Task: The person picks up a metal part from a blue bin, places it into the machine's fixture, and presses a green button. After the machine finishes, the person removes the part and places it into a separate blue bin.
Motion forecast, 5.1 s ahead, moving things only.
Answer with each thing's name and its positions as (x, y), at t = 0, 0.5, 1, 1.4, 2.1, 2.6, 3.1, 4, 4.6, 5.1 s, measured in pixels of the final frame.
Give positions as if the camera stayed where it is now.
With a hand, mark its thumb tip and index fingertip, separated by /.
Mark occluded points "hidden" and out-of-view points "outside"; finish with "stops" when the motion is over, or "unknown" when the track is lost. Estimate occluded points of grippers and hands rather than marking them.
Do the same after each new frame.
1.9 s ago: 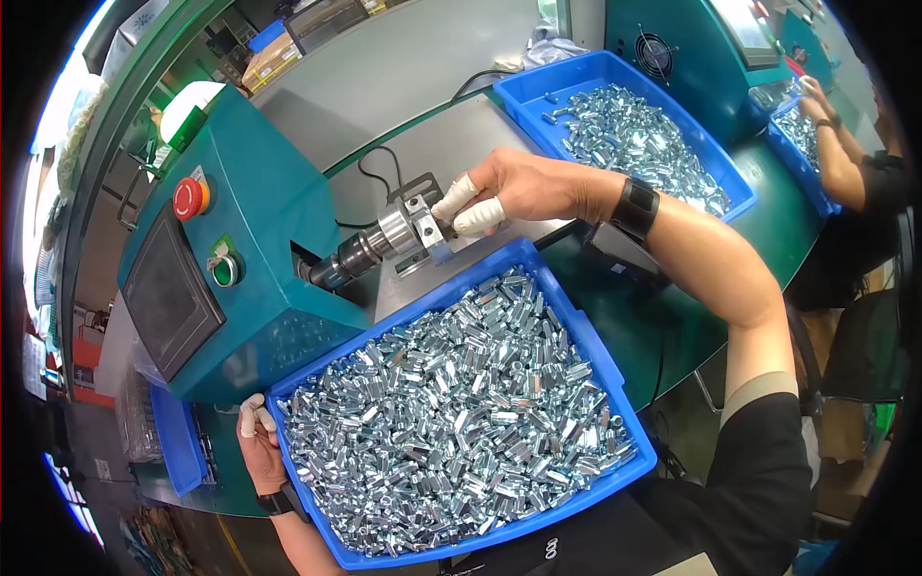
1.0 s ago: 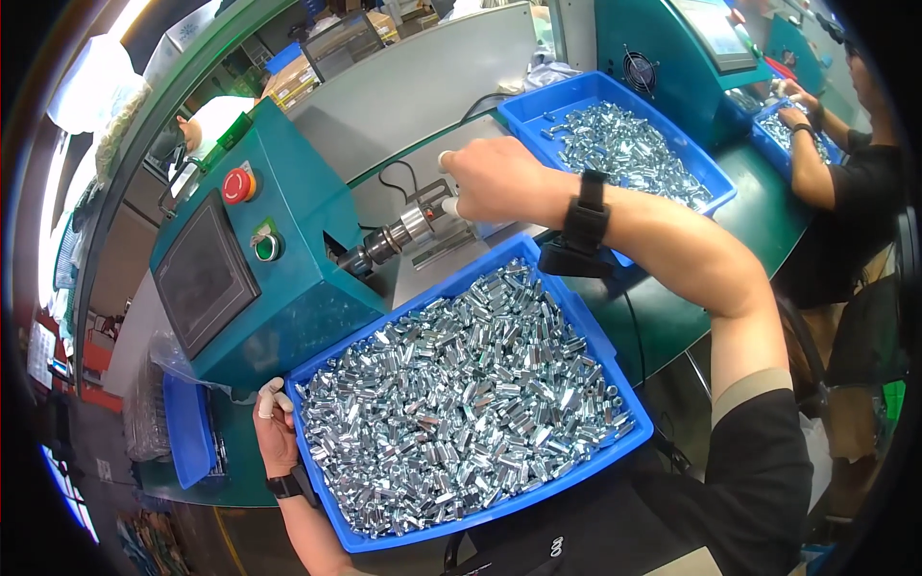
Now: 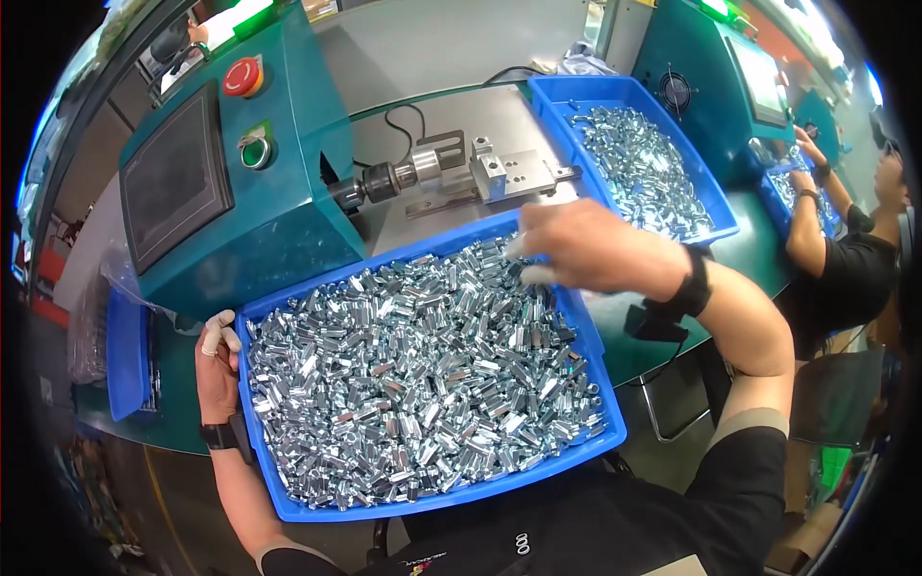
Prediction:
sliding metal fixture block: (497, 173) (497, 173) (497, 173) (497, 173) (490, 178) (480, 176) (455, 179) (452, 173) (495, 173) (495, 173)
small silver hex part: hidden (512, 261) (487, 149) (487, 150) hidden hidden hidden hidden hidden hidden
right hand: (534, 270)/(526, 254) (524, 270)/(521, 264) (506, 150)/(499, 141) (504, 149)/(493, 140) (505, 175)/(492, 151) (504, 194)/(492, 167) (493, 189)/(470, 172) (485, 185)/(462, 178) (483, 143)/(492, 124) (523, 130)/(516, 104)

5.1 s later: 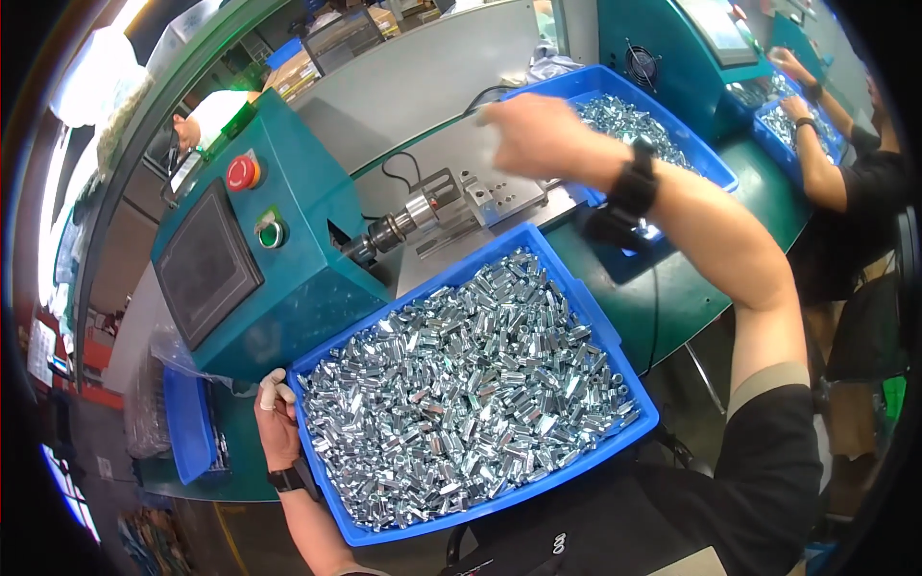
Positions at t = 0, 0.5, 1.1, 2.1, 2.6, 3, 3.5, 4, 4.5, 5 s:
sliding metal fixture block: (487, 199) (487, 199) (487, 199) (487, 199) (482, 199) (470, 203) (452, 210) (449, 212) (469, 204) (487, 199)
right hand: (505, 151)/(493, 127) (529, 254)/(510, 243) (521, 233)/(509, 225) (493, 174)/(488, 169) (495, 193)/(487, 179) (491, 208)/(479, 196) (483, 210)/(462, 202) (479, 214)/(462, 208) (483, 186)/(481, 193) (471, 176)/(468, 147)

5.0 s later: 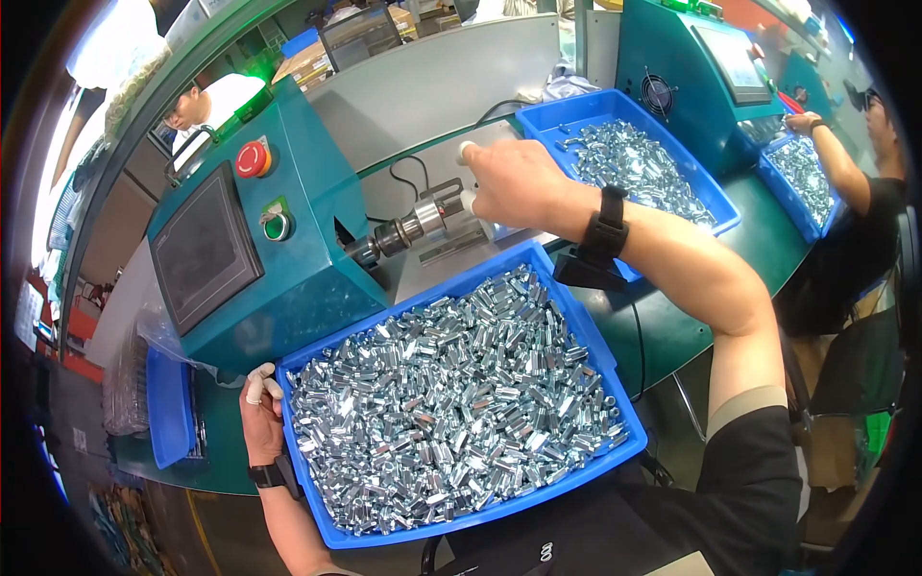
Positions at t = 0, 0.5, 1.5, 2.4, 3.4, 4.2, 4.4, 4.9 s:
sliding metal fixture block: (493, 220) (493, 220) (493, 220) (493, 220) (455, 223) (455, 219) (482, 215) (494, 216)
right hand: (476, 191)/(475, 161) (573, 183)/(562, 161) (499, 189)/(500, 177) (508, 201)/(503, 191) (483, 227)/(465, 216) (479, 219)/(469, 218) (490, 191)/(489, 198) (483, 187)/(479, 160)

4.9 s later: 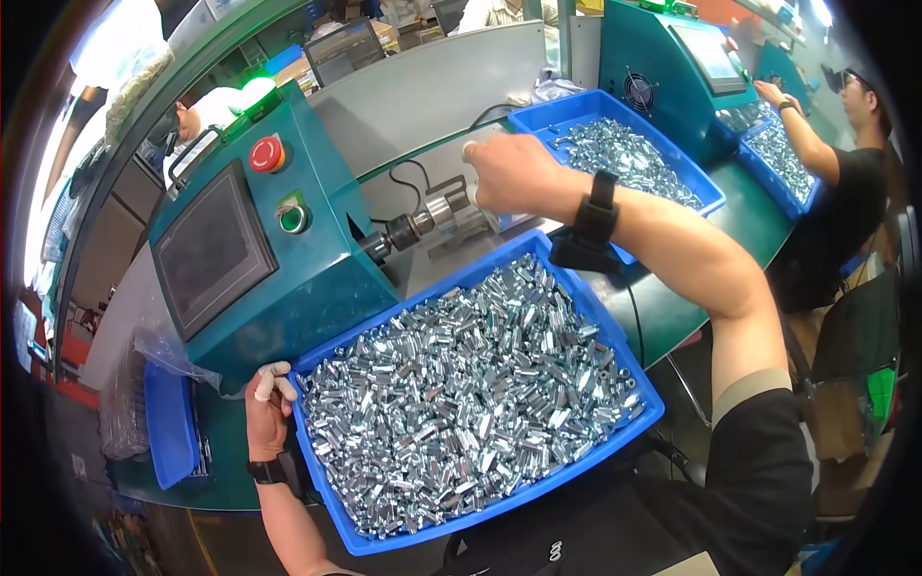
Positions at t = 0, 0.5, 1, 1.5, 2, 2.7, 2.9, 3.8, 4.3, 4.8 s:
sliding metal fixture block: (497, 215) (497, 215) (497, 215) (497, 215) (497, 215) (478, 213) (464, 217) (459, 215) (492, 209) (496, 209)
small silver hex part: hidden hidden (528, 279) (486, 187) (485, 187) hidden hidden hidden hidden hidden
left hand: (263, 369)/(284, 369) (264, 368)/(284, 365) (261, 368)/(281, 367) (260, 375)/(281, 379) (258, 376)/(280, 382) (257, 378)/(278, 384) (257, 378)/(279, 384) (254, 382)/(274, 385) (256, 377)/(277, 381) (258, 372)/(279, 376)
right hand: (484, 182)/(477, 158) (578, 181)/(568, 160) (535, 271)/(526, 261) (502, 188)/(492, 180) (519, 187)/(496, 182) (510, 226)/(488, 208) (503, 226)/(477, 209) (495, 223)/(468, 213) (484, 177)/(482, 183) (492, 180)/(480, 157)

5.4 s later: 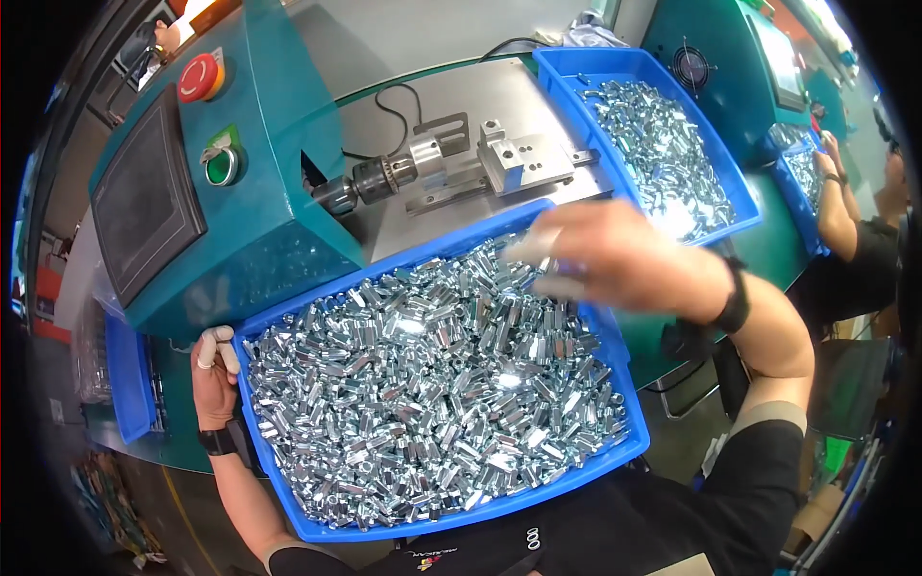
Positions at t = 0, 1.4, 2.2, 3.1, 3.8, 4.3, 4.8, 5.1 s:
sliding metal fixture block: (509, 160) (509, 160) (499, 161) (465, 163) (466, 164) (519, 161) stops
right hand: (557, 269)/(526, 239) (522, 135)/(512, 124) (524, 170)/(509, 152) (502, 174)/(476, 163) (501, 160)/(480, 161) (492, 138)/(498, 101) (647, 114)/(646, 86) (510, 302)/(495, 298)

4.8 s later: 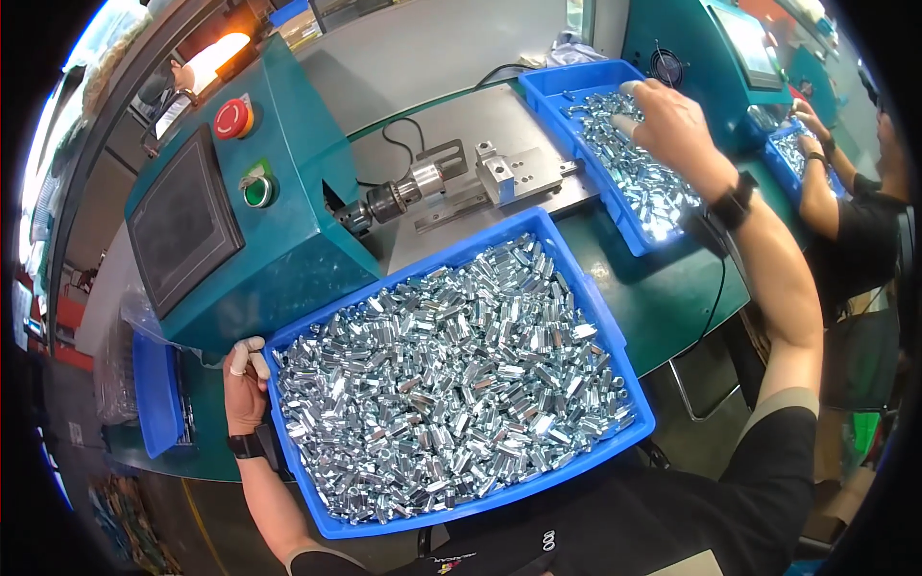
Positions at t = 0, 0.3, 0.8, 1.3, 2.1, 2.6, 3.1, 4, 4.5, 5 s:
sliding metal fixture block: (501, 174) (501, 174) (501, 174) (501, 174) (481, 182) (454, 190) (458, 186) (451, 190) (480, 182) (494, 183)
small silver hex part: hidden (479, 313) (499, 149) (486, 156) hidden hidden hidden hidden hidden hidden
right hand: (614, 120)/(610, 94) (505, 301)/(491, 299) (511, 164)/(508, 156) (500, 155)/(496, 145) (502, 194)/(489, 174) (491, 197)/(472, 184) (491, 198)/(467, 180) (483, 204)/(459, 183) (485, 160)/(490, 166) (498, 138)/(492, 108)

